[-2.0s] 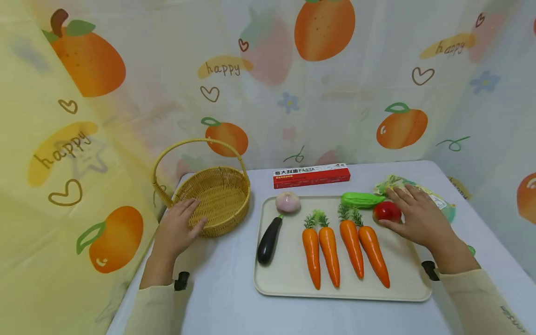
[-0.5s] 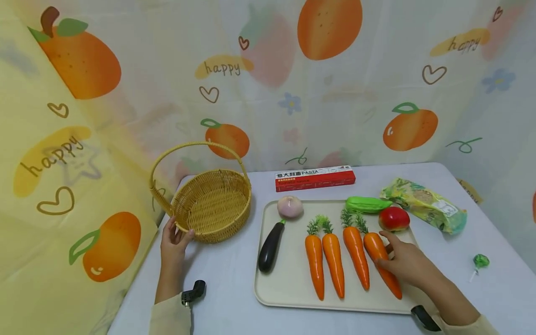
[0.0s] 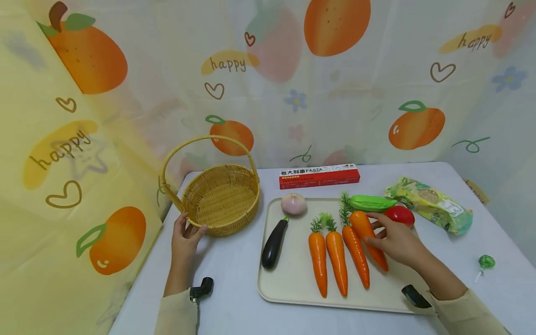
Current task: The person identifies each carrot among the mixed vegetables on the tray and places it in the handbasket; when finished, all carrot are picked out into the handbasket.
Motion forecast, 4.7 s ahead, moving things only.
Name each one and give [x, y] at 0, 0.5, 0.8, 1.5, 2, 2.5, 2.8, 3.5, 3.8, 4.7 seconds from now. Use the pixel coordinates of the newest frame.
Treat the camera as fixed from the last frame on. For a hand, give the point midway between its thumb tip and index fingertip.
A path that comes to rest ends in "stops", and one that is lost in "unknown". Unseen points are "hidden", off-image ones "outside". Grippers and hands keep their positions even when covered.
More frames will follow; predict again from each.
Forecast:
orange toy carrot: [368, 236] [319, 219] [290, 212] [248, 198] [223, 186] [212, 196] [211, 201] [219, 206] stops
right hand: [357, 227] [308, 212] [280, 205] [239, 191] [214, 179] [208, 188] [207, 195] [213, 194] [224, 197] [285, 214]

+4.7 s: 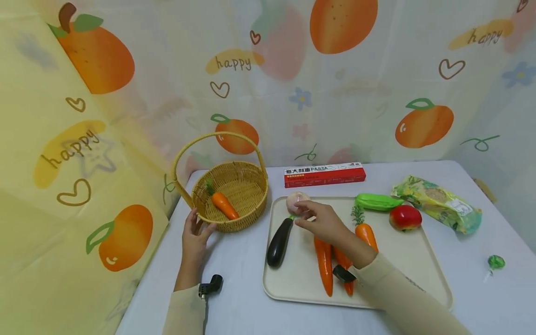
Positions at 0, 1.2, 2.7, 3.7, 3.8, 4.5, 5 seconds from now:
orange toy carrot: [368, 241] [370, 252] [322, 231] [266, 213] [263, 208] [247, 187] [234, 186]
right hand: [290, 212] [365, 230] [308, 218] [256, 202] [252, 198] [239, 177] [228, 177]

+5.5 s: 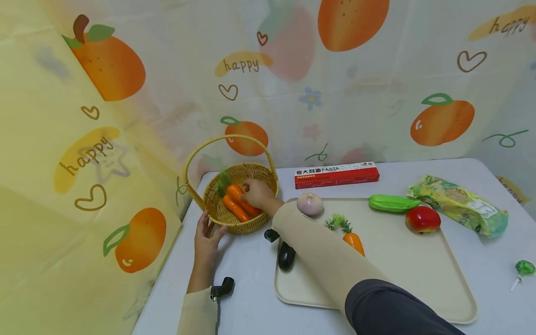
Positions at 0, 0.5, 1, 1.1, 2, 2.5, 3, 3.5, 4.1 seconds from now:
orange toy carrot: [354, 244] [354, 244] [354, 244] [354, 244] [354, 244] [354, 244] [354, 244] [361, 270] [364, 267]
right hand: [237, 191] [238, 191] [255, 192] [263, 193] [311, 213] [336, 223] [352, 233] [351, 238] [350, 243]

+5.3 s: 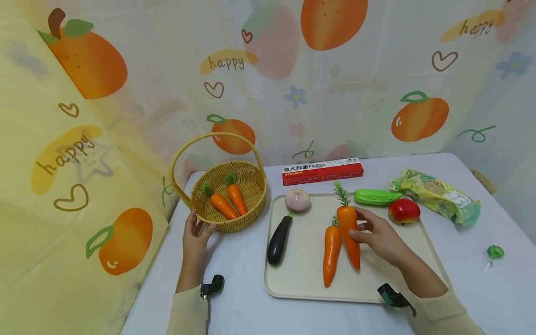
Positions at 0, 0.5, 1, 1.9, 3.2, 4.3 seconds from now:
orange toy carrot: [349, 234] [330, 229] [306, 221] [264, 196] [243, 187] [245, 193]
right hand: [343, 220] [324, 215] [300, 208] [257, 186] [236, 177] [265, 185]

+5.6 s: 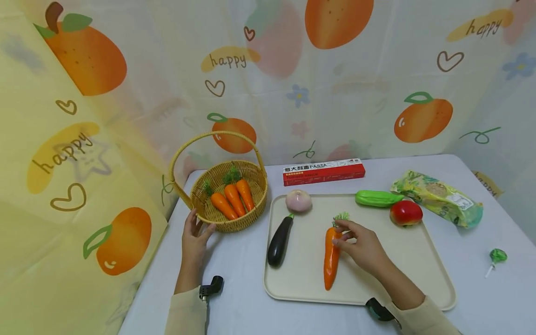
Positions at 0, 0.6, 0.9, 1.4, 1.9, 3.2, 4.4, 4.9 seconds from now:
orange toy carrot: [332, 255] [327, 254] [324, 254] [330, 250] [323, 244] [267, 208] [248, 184] [250, 186]
right hand: [329, 230] [324, 237] [317, 239] [319, 235] [312, 227] [257, 193] [241, 173] [244, 177]

